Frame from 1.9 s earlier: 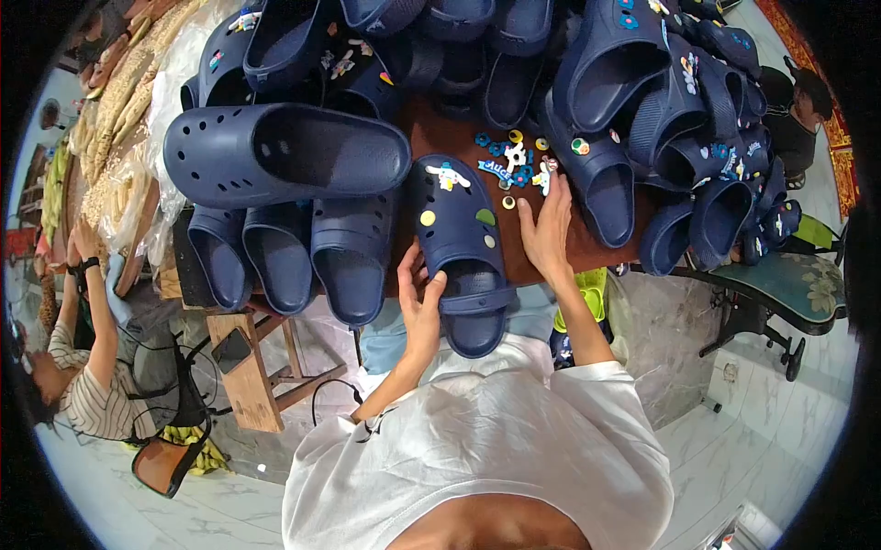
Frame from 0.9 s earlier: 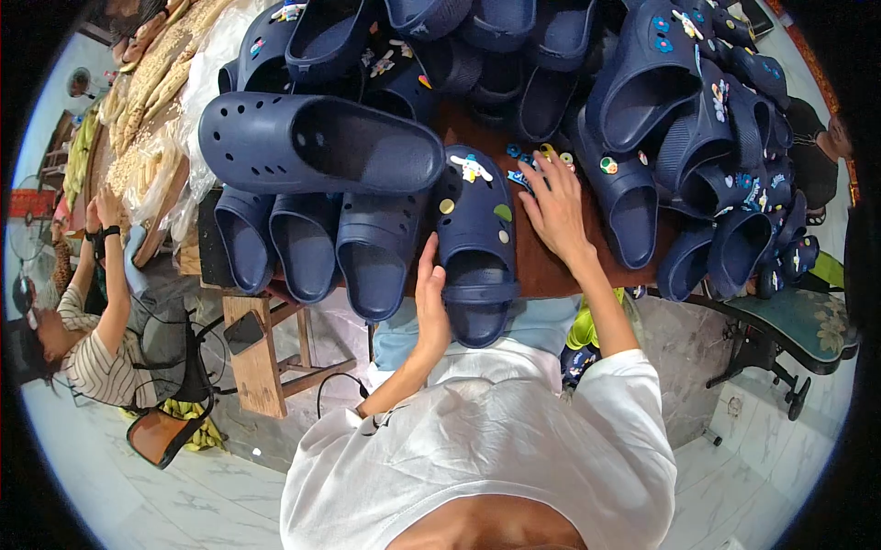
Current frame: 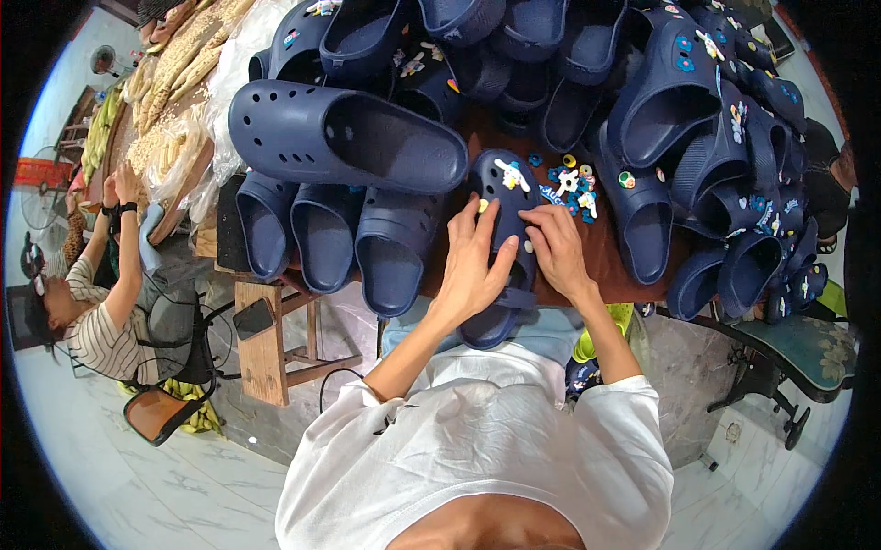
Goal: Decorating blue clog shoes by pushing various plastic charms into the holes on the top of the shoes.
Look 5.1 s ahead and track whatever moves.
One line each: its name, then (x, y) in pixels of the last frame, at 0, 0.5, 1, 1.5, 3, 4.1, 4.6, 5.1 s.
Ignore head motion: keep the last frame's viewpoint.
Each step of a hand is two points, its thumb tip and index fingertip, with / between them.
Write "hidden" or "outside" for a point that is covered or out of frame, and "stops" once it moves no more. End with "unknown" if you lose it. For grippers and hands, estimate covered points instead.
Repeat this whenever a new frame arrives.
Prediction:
left hand: (510, 241)/(492, 201) (510, 221)/(507, 196) (497, 208)/(506, 196) (494, 215)/(505, 205) (557, 247)/(553, 211) (532, 281)/(516, 243) (508, 286)/(484, 235) (360, 151)/(260, 173)
right hand: (529, 232)/(526, 214) (535, 216)/(548, 224) (553, 174)/(564, 180) (504, 175)/(521, 165) (535, 257)/(533, 243) (553, 217)/(564, 232) (578, 222)/(580, 216) (511, 288)/(543, 255)

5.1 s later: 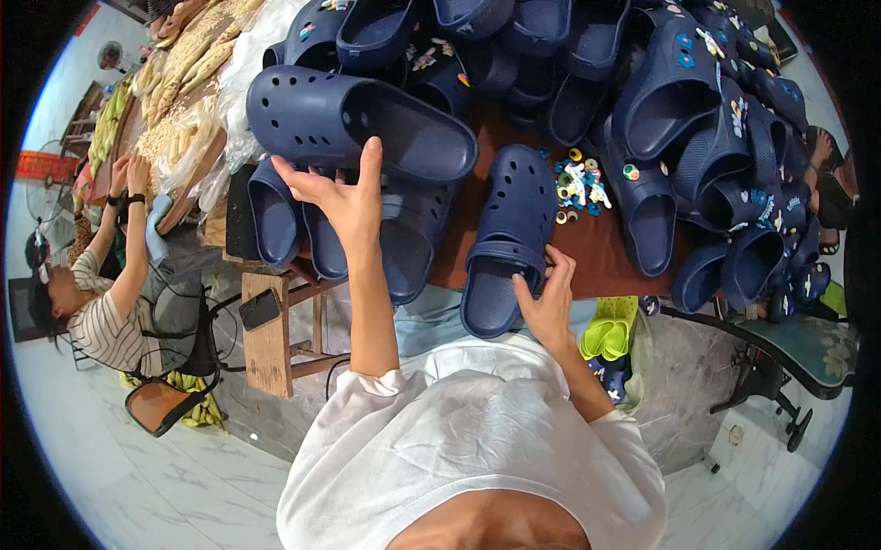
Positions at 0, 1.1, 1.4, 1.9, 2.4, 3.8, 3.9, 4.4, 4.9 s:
navy clog with heel strap: (508, 238) (506, 234) (513, 239) (612, 267) (598, 338) (604, 299) (603, 297) (566, 285) (508, 259)
large plain navy clog: (361, 124) (381, 224) (362, 217) (363, 213) (382, 213) (461, 267) (437, 280) (253, 120) (273, 125)
plain navy clog: (412, 231) (412, 231) (412, 231) (412, 231) hidden (374, 200) (335, 200) (286, 176) (245, 157)
left hand: (376, 137)/(276, 157) (351, 252)/(336, 220) (330, 246)/(328, 231) (338, 259)/(336, 249) (353, 256)/(340, 232) (404, 295)/(405, 242) (374, 309)/(370, 250) (213, 161)/(216, 141) (225, 166)/(226, 143)
right hand: (519, 278)/(551, 246) (536, 271)/(548, 239) (543, 282)/(557, 247) (600, 316)/(630, 299) (613, 372)/(630, 357) (620, 336)/(647, 314) (619, 335)/(644, 311) (603, 322)/(609, 296) (550, 283)/(559, 264)

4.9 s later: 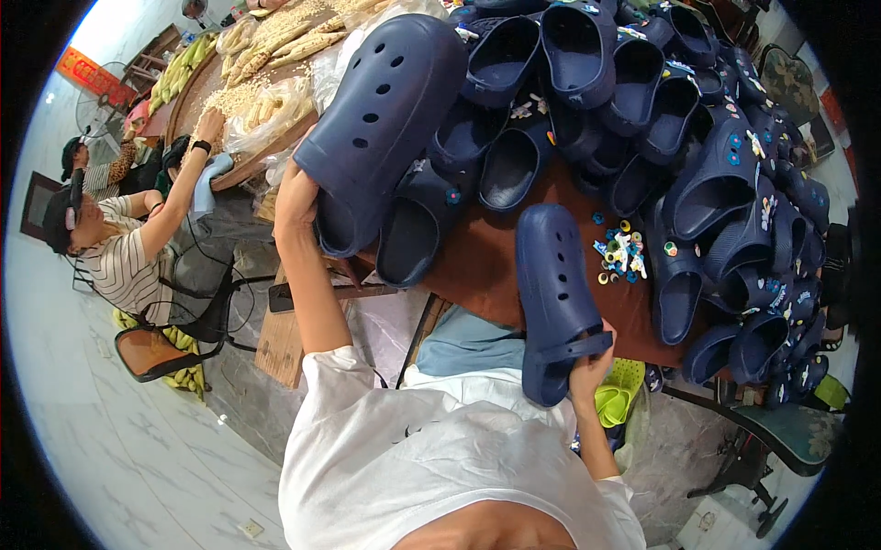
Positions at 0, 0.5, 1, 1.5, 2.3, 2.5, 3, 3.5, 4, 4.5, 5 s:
navy clog with heel strap: (557, 302) (549, 281) (547, 281) (549, 280) (545, 277) (541, 279) (540, 278) (543, 276) (549, 274) (490, 226) (481, 231)
large plain navy clog: (379, 126) (441, 221) (410, 55) (435, 66) stops
plain navy clog: (393, 146) (353, 118) (353, 118) (353, 118) (342, 157) (341, 169) (348, 150) (347, 169) (349, 172) (351, 149) (355, 171)
left hand: (325, 147)/(329, 126) (392, 243)/(390, 207) (371, 79)/(362, 48) (409, 52)/(398, 29) (383, 182)/(333, 167) (381, 198)/(360, 177) (379, 183)/(363, 159) (382, 197)/(365, 196) (374, 198)/(359, 184) (377, 172)/(363, 151) (389, 186)/(367, 177)
right hand: (583, 334)/(593, 320) (574, 310)/(583, 299) (564, 310)/(576, 300) (558, 312)/(575, 298) (560, 312)/(577, 293) (562, 314)/(578, 295) (563, 312)/(580, 295) (560, 313)/(578, 294) (565, 314)/(583, 294) (495, 280)/(530, 254) (477, 294)/(529, 259)

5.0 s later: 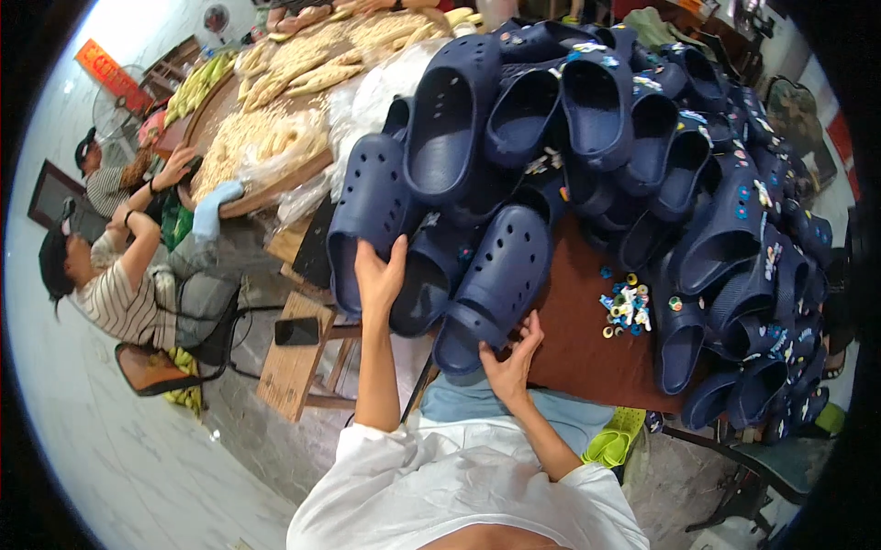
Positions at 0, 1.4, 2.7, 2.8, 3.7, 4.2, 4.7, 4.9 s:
strapless navy clog: (596, 104) (596, 104) (603, 303) (597, 313) (557, 337) stops
white cartoon charm: hidden (635, 60) (657, 233) (645, 244) (590, 280) hidden hidden hidden
blue and white lettering charm: hidden hidden (630, 276) (621, 284) (590, 331) stops
left hand: (402, 237)/(380, 225) (618, 226)/(618, 177) (555, 402)/(580, 390) (549, 414)/(576, 400) (581, 287)/(577, 251) (584, 281)/(585, 249) (583, 281)/(582, 254) (585, 282)/(582, 263)
right hand: (484, 345)/(537, 313) (659, 306)/(688, 285) (676, 317)/(680, 297) (667, 319)/(668, 298) (588, 285)/(595, 259) (583, 281)/(587, 260) (579, 269)/(584, 262) (581, 271)/(588, 268)

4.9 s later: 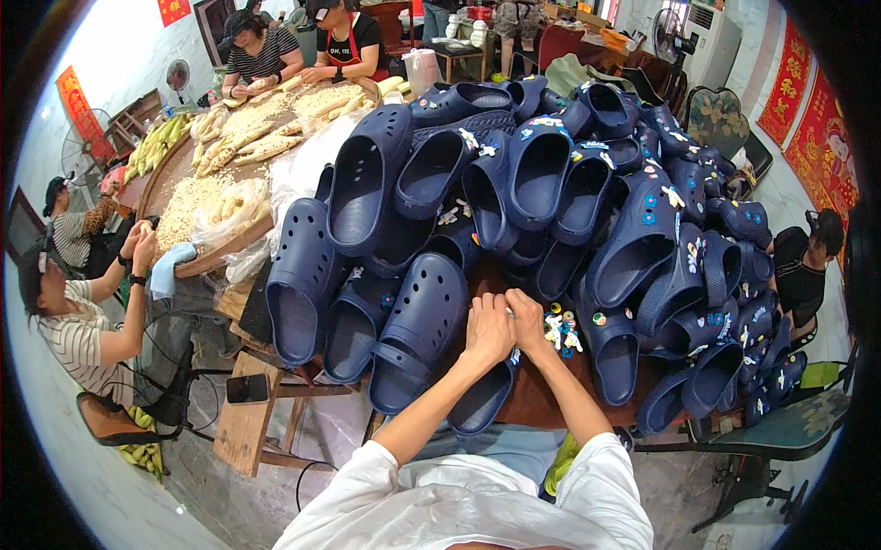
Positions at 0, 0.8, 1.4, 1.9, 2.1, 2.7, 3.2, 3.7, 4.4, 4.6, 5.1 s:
left hand: (507, 316)/(501, 299) (506, 318)/(504, 305) (503, 319)/(502, 304) (499, 318)/(500, 304) (503, 317)/(500, 302) (510, 306)/(505, 296) (507, 314)/(500, 309) (497, 333)/(490, 324) (496, 333)/(490, 320) (494, 334)/(489, 323) (502, 327)/(499, 318)
right hand: (503, 307)/(509, 303) (510, 330)/(517, 334) (514, 335)/(522, 343) (534, 318)/(543, 312) (514, 320)/(518, 312) (506, 322)/(509, 310) (550, 322)/(555, 306) (503, 331)/(501, 318) stops

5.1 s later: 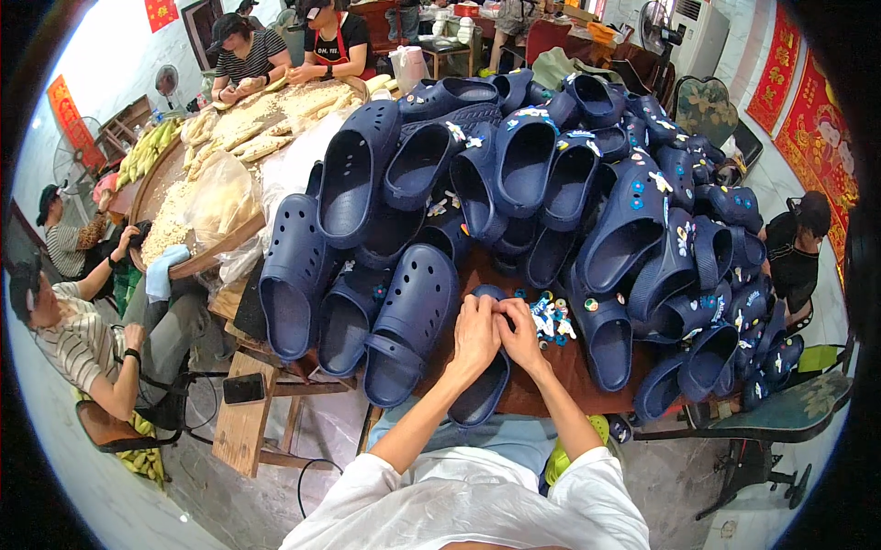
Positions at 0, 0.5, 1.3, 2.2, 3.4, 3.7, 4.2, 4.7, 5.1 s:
strapless navy clog: (482, 359) (482, 358) (486, 353) (482, 350) (472, 345) (474, 345) (509, 338) (495, 150) (476, 132)
left hand: (494, 316)/(491, 307) (500, 322)/(499, 302) (495, 343)/(494, 328) (435, 373)/(437, 356) (427, 338)/(415, 325) (439, 348)/(423, 331) stops
right hand: (498, 316)/(496, 308) (496, 313)/(493, 306) (533, 309)/(538, 300) (498, 370)/(512, 338) (480, 408)/(508, 381) (473, 407)/(485, 394) (534, 403)/(540, 381) (528, 186)/(526, 189) (497, 142)/(487, 158)

